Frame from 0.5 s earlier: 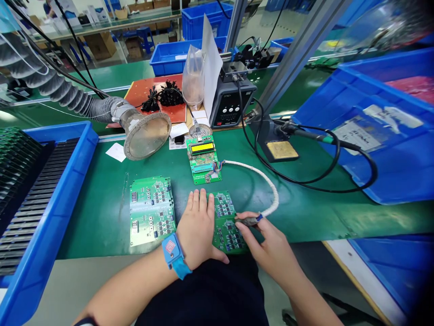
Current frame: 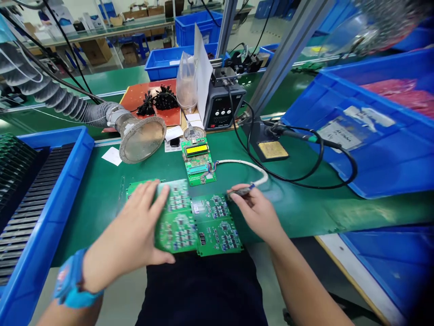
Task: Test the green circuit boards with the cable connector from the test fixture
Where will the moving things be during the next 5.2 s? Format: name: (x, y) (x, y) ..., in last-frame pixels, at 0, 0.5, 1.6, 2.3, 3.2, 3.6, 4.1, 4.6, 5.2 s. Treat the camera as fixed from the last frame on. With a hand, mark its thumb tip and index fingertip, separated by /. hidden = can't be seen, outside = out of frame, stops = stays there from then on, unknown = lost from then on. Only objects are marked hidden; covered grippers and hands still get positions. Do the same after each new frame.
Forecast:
test connector with white-wrapped cable: (243, 191) (235, 191) (232, 191) (232, 191) (232, 191) (248, 207) (249, 220) stops
green circuit board: (170, 217) (147, 214) stops
left hand: (170, 257)/(170, 187) (210, 260)/(207, 221) (240, 270)/(217, 212) (225, 253)/(226, 245) (226, 257)/(221, 238) (224, 255)/(219, 235) (223, 254)/(219, 235) (222, 254)/(219, 234) (228, 258)/(217, 209)
right hand: (233, 194)/(233, 191) (227, 194)/(225, 191) (224, 193)/(223, 191) (224, 194)/(223, 191) (223, 194)/(223, 192) (235, 206)/(233, 202) (237, 222)/(236, 218) stops

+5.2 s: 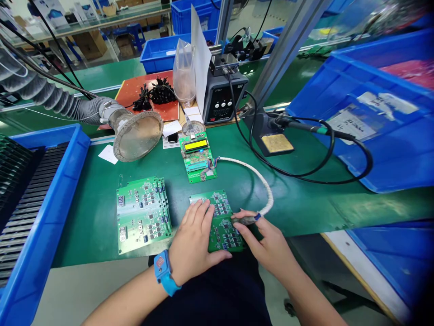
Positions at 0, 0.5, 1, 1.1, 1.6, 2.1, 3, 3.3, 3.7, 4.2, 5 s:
test connector with white-wrapped cable: (248, 220) (249, 220) (249, 221) (249, 221) (250, 221) (247, 194) (235, 194) stops
green circuit board: (216, 222) (216, 222) (216, 222) (216, 222) (217, 223) (183, 236) (144, 216) stops
left hand: (228, 257)/(216, 208) (235, 266)/(214, 199) (232, 264)/(214, 198) (232, 263)/(214, 198) (231, 263)/(214, 198) (192, 282)/(188, 200) (220, 247)/(221, 227) (220, 249)/(223, 233) (219, 247)/(228, 247) (218, 249)/(214, 243) (218, 248)/(215, 238)
right hand: (238, 223)/(235, 218) (238, 222)/(235, 219) (238, 223)/(235, 219) (237, 222)/(235, 219) (237, 222)/(234, 219) (237, 196)/(235, 192) (227, 195)/(227, 194) stops

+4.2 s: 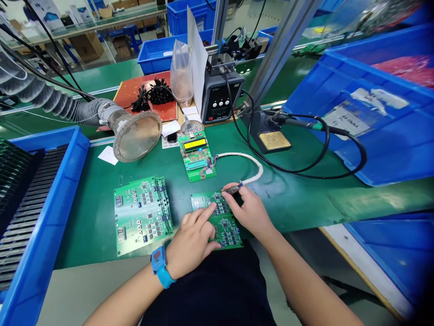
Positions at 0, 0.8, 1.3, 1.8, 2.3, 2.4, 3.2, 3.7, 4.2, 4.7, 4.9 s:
test connector with white-wrapped cable: (233, 190) (233, 190) (234, 190) (250, 217) (247, 218) (245, 218) stops
left hand: (216, 245)/(212, 239) (216, 244)/(213, 234) (218, 245)/(218, 229) (218, 245)/(219, 229) (218, 246)/(218, 229) (218, 246)/(218, 229) (218, 209)/(225, 196) (216, 206)/(226, 197) (227, 236)/(225, 225) (234, 251)/(224, 218) (234, 256)/(219, 205)
right hand: (225, 193)/(224, 191) (225, 192)/(224, 190) (228, 193)/(227, 191) (237, 218)/(235, 215) (236, 220)/(235, 216) (235, 220)/(234, 216) stops

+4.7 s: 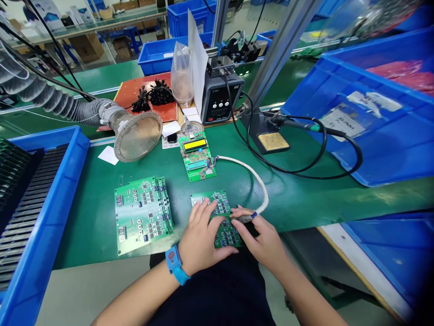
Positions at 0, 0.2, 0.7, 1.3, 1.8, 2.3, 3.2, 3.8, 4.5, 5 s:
test connector with white-wrapped cable: (245, 218) (245, 218) (254, 214) (239, 190) (232, 191) (232, 190) (233, 191) (233, 190) (244, 195) (248, 217)
green circuit board: (216, 220) (216, 220) (217, 222) (189, 241) (144, 212) (144, 216) stops
left hand: (235, 252)/(226, 219) (236, 257)/(221, 206) (233, 258)/(220, 199) (200, 278)/(199, 205) (157, 244)/(146, 187) (175, 252)/(158, 200) (213, 214)/(217, 209) (221, 242)/(227, 239) (222, 246)/(224, 232) (222, 245)/(223, 232)
right hand: (235, 220)/(232, 216) (235, 220)/(232, 217) (242, 213)/(239, 210) (230, 191)/(229, 188) (224, 193)/(224, 192) (224, 192)/(223, 192) (226, 193)/(224, 192) (226, 192)/(225, 191) (234, 197)/(232, 195) (237, 219)/(235, 216)

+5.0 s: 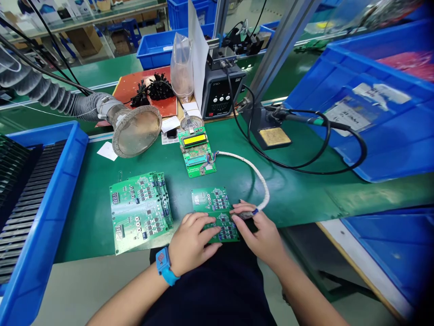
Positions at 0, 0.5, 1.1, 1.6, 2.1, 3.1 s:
left hand: (220, 243)/(221, 229) (220, 242)/(221, 229) (228, 252)/(216, 209) (232, 256)/(215, 193) stops

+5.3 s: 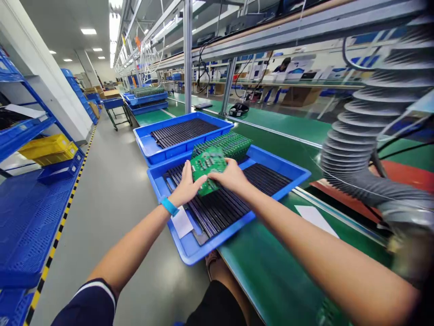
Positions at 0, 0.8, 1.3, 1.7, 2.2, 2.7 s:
green circuit board: (209, 169) (196, 163) (206, 138) (215, 123) (216, 128) (203, 138)
left hand: (210, 179)/(199, 161) (200, 166)/(200, 151) (200, 170)/(199, 155) (200, 172)/(201, 158) (198, 172)/(200, 155) (188, 166)/(178, 143)
right hand: (209, 176)/(221, 160) (200, 156)/(198, 157) (217, 140)/(214, 141) (228, 132)/(228, 131) (230, 138)/(229, 137) (214, 145)/(213, 145)

